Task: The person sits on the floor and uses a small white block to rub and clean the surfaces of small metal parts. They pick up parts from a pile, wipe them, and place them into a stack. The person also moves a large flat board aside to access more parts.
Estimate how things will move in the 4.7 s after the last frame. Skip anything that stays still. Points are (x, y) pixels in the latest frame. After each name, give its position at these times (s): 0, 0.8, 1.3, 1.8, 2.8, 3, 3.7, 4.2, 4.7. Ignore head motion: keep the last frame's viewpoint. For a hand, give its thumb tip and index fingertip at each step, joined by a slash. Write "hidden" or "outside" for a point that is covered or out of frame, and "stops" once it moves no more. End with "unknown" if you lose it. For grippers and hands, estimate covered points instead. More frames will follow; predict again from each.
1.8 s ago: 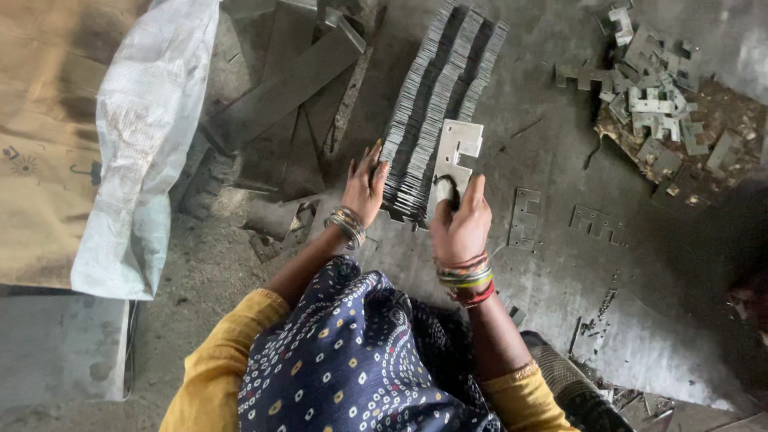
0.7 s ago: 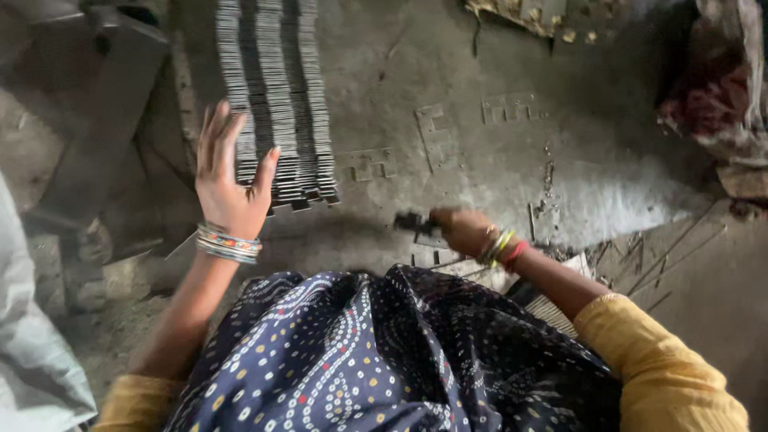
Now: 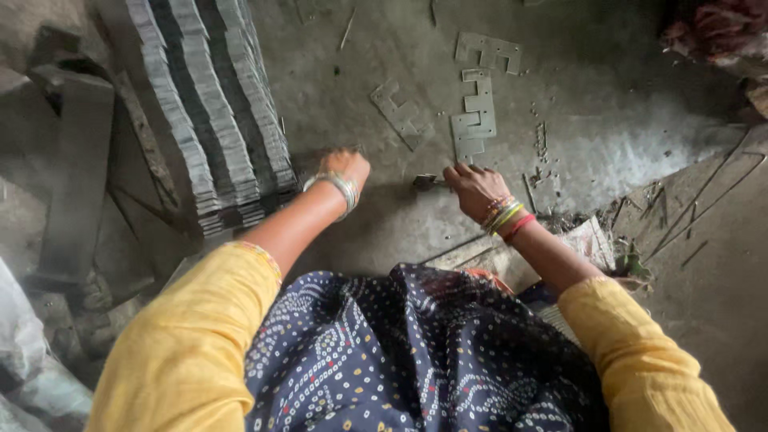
small bunch of E-shaped metal plates: hidden hidden hidden (388, 177) (361, 164) (362, 162) (358, 155) (369, 152) (362, 152)
E-shaped metal plate: (316, 181) (316, 181) (389, 144) hidden hidden hidden hidden hidden hidden
E-shaped metal plate: (401, 114) (401, 114) (401, 114) (401, 114) (401, 114) (389, 124) hidden hidden hidden
E-shaped metal plate: (488, 53) (488, 53) (488, 53) (488, 53) (488, 53) (488, 53) (488, 53) (488, 53) (466, 75)
E-shaped metal plate: (468, 138) (468, 138) (468, 138) (427, 125) hidden hidden hidden hidden hidden
E-shaped metal plate: (479, 102) (479, 102) (479, 102) (479, 102) (479, 102) (479, 102) (470, 63) (450, 67) hidden
left hand: (350, 178)/(351, 173) (374, 172)/(380, 153) (393, 168)/(378, 149) (370, 129)/(402, 156) (349, 135)/(355, 138) (350, 137)/(360, 139) (326, 122)/(367, 129) (333, 124)/(364, 128) (345, 128)/(369, 138)
right hand: (460, 188)/(449, 176) (451, 191)/(452, 172) (450, 176)/(444, 169) (433, 151)/(425, 125) (444, 145)/(457, 138) (407, 137)/(414, 132) (459, 104)/(477, 88) (438, 103)/(439, 90) (474, 83)/(490, 63)

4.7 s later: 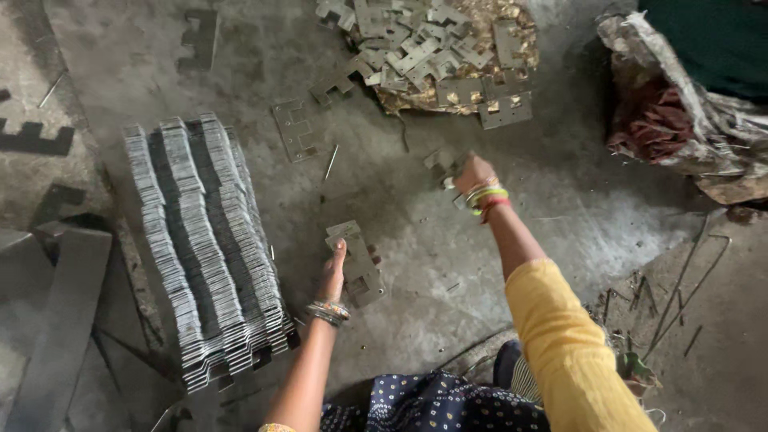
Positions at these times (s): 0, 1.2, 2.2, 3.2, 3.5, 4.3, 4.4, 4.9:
pair of hooked wire rods: (684, 282) (684, 282) (684, 282) (684, 282) (684, 282) (684, 282) (684, 282) outside
small bunch of E-shaped metal plates: (356, 262) (366, 269) (418, 271) (360, 268) (361, 291) (348, 294) stops
left hand: (339, 244)/(362, 246) (359, 262)/(355, 251) (413, 288)/(414, 277) (373, 291)/(367, 270) (374, 310)/(372, 270) (393, 308)/(388, 260) (394, 309)/(390, 263) (392, 301)/(384, 261)
right hand: (454, 182)/(466, 162) (281, 147)/(292, 123) (453, 316)/(473, 264) (476, 272)/(491, 246) (638, 322)/(684, 323) (670, 414)/(668, 396) (663, 351)/(684, 347) (718, 341)/(728, 353)

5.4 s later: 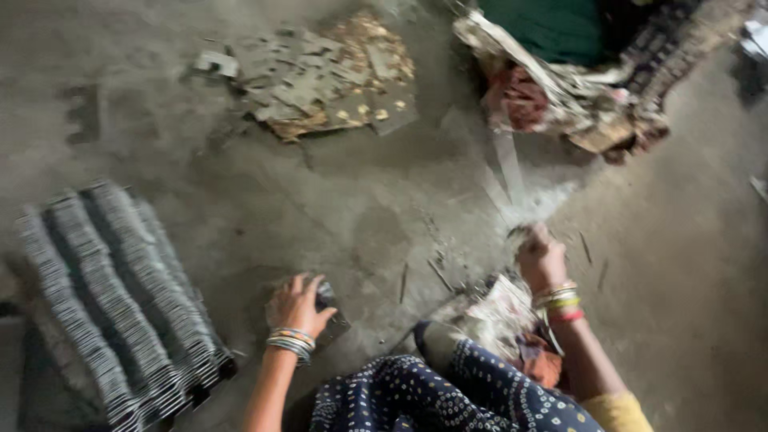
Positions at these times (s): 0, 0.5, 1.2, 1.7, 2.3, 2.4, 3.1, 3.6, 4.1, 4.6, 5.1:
worn flat brown board: (330, 78) (330, 78) (327, 171) (353, 192) (346, 216) (345, 217) (335, 195) (226, 245) outside outside outside
pair of hooked wire rods: (504, 180) (335, 68) (312, 166) (331, 175) (334, 212) (332, 212) (348, 179) (327, 216) (297, 152) (198, 65) (268, 181)
left hand: (332, 314)/(319, 279) (333, 308)/(316, 280) (339, 305)/(322, 283) (295, 217)/(301, 230) (289, 227)/(280, 243) (290, 234)/(269, 252) (309, 173)/(294, 177) (217, 238)/(176, 235) outside outside outside
right hand: (525, 243)/(523, 231) (380, 136)/(390, 123) (392, 246)/(397, 219) (406, 250)/(414, 226) (411, 272)/(415, 239) (411, 274)/(414, 241) (428, 249)/(430, 214) (429, 261)/(430, 225) (390, 225)/(384, 182) (288, 126)/(291, 109) (388, 241)/(388, 209)

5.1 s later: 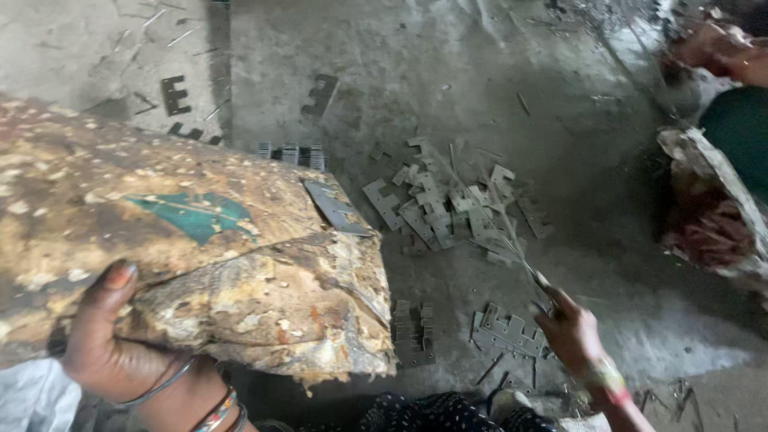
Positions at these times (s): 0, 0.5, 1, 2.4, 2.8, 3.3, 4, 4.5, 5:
worn flat brown board: (180, 246) (133, 278) (216, 233) (509, 149) stops
pair of hooked wire rods: (492, 216) (358, 123) (480, 259) (518, 235) (531, 208) (512, 294) (458, 274) (484, 239) (533, 261)
left hand: (117, 286)/(119, 276) (92, 308)/(82, 300) (186, 249)/(181, 242) (462, 190)/(447, 183) (410, 247)/(406, 240) (338, 386)/(344, 351) outside/(305, 402) outside/(316, 408) (274, 419)/(267, 404)
right hand: (535, 314)/(545, 284) (398, 175)/(403, 156) (532, 347)/(539, 317) (541, 322)/(554, 300) (542, 274)/(558, 258) (538, 416)/(556, 387) (494, 367)/(507, 343) (517, 342)/(525, 314) (518, 339)/(532, 319)

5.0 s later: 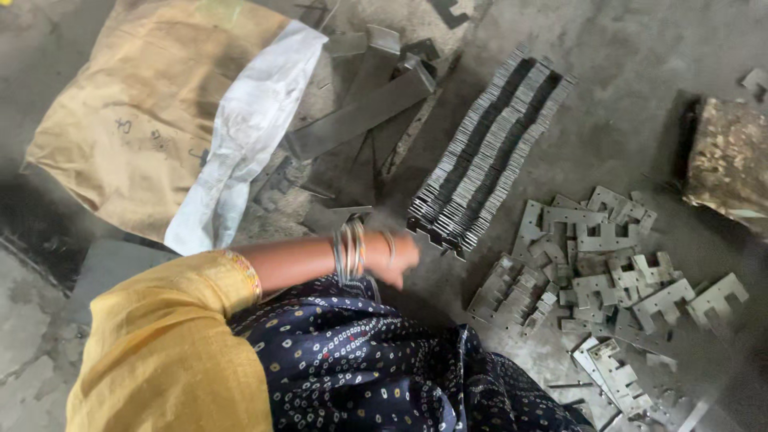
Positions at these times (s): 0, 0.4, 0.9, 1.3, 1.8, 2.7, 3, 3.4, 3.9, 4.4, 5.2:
pair of hooked wire rods: (719, 356) (751, 409) outside stops
long metal strip with bent ends: (360, 114) (360, 114) (379, 154) (467, 111) (534, 178) hidden hidden (489, 179) stops
small bunch of E-shaped metal plates: hidden hidden hidden hidden hidden hidden hidden (578, 298) (560, 307) (548, 290) (543, 298)
left hand: (395, 278)/(395, 263) (309, 167)/(309, 165) (308, 208)/(323, 200) (390, 234)/(404, 229) (462, 295)/(501, 268) (605, 314)/(594, 317) (600, 297)/(587, 303) (585, 273)/(586, 282) (570, 277)/(569, 301) (559, 270)/(566, 284) (543, 263)/(554, 289)
right hand: (627, 401)/(656, 399) outside (670, 383)/(678, 361) (658, 350)/(675, 323) (712, 345)/(740, 350) (699, 358)/(707, 356) (694, 363)/(706, 358) (669, 368)/(655, 333) (648, 344)/(641, 306) (648, 319)/(655, 309) (618, 329)/(608, 300)

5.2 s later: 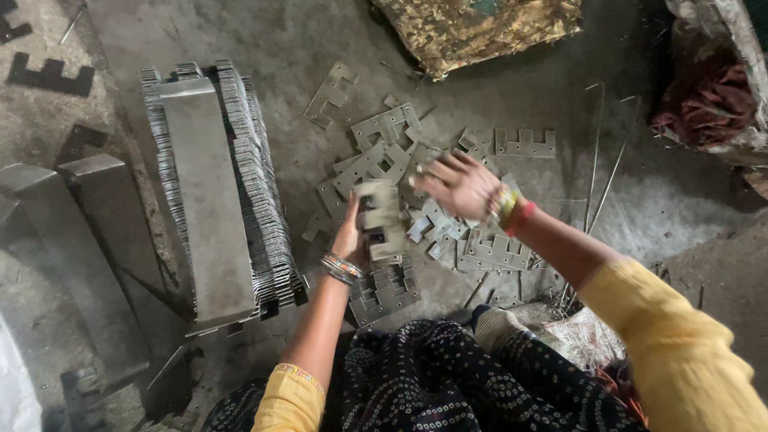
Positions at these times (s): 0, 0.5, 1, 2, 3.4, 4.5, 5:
small bunch of E-shaped metal plates: (380, 220) (365, 225) (378, 213) (387, 227) (405, 222) (399, 224) (393, 232)
E-shaped metal plate: (524, 143) (524, 143) (524, 143) (524, 143) (524, 143) (524, 143) (510, 137)
left hand: (351, 197)/(383, 201) (342, 198)/(381, 206) (351, 199)/(360, 199) (352, 212)/(385, 210) (394, 211)/(402, 214) (364, 207)/(365, 194) (359, 209)/(372, 207)
right hand: (440, 193)/(413, 182) (433, 171)/(416, 167) (463, 186)/(454, 164) (467, 174)/(448, 151) (471, 201)/(471, 182) (469, 193)/(472, 181) (514, 163)/(513, 136)

